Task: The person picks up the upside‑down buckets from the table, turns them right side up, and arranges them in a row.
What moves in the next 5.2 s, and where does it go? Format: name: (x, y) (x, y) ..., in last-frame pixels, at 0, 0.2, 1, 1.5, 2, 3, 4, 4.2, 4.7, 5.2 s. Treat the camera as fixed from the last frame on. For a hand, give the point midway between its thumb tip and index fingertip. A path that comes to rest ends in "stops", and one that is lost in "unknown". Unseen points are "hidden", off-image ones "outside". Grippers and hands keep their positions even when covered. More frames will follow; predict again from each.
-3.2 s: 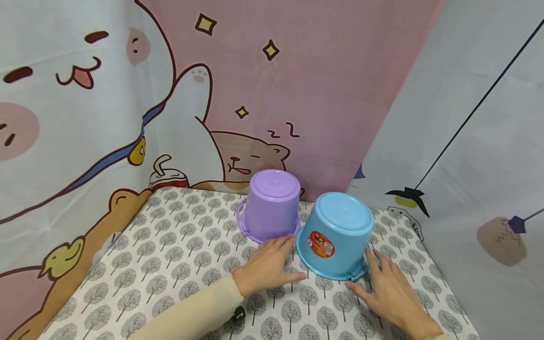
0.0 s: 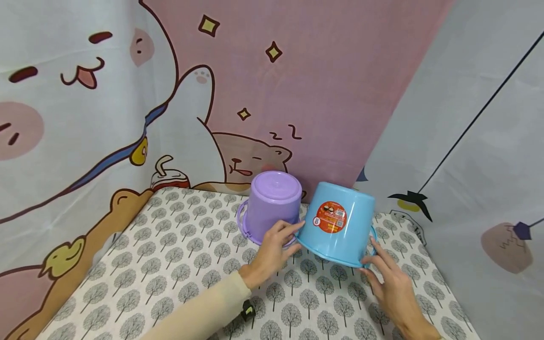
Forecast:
blue plastic bucket: (337, 225) (338, 223) (336, 218) (340, 227) (345, 220) stops
left hand: (309, 236) (304, 237) (300, 226) (303, 222) (311, 220) (330, 204) (305, 211) (293, 215) (265, 223) (254, 227)
right hand: (369, 268) (370, 266) (384, 256) (391, 245) (388, 240) (396, 226) (370, 243) (348, 249) (308, 248) (301, 237)

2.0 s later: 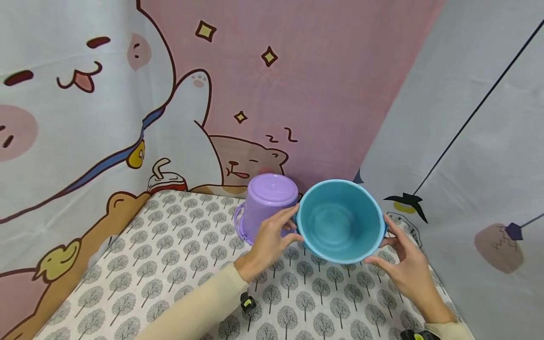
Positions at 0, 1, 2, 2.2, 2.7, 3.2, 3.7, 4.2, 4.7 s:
left hand: (307, 222) (325, 206) (301, 213) (289, 217) (261, 225) (250, 229) (249, 231) (250, 232) (244, 233)
right hand: (383, 241) (391, 228) (365, 244) (343, 250) (304, 250) (298, 239) (294, 235) (289, 240) (286, 243)

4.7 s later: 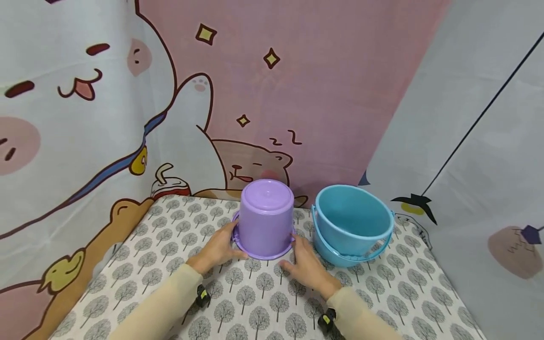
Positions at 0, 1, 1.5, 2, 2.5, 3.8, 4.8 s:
purple plastic bucket: (265, 219) (264, 219) (260, 215) (260, 213) (259, 214) (257, 208) (254, 222)
left hand: (249, 238) (246, 236) (242, 234) (239, 234) (238, 234) (231, 226) (222, 215)
right hand: (292, 247) (291, 244) (290, 240) (289, 244) (288, 252) (297, 227) (285, 230)

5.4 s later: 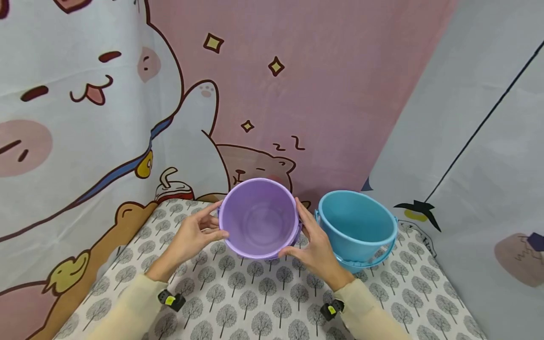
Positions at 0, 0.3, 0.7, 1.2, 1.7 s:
right hand: (294, 230) (295, 225) (295, 218) stops

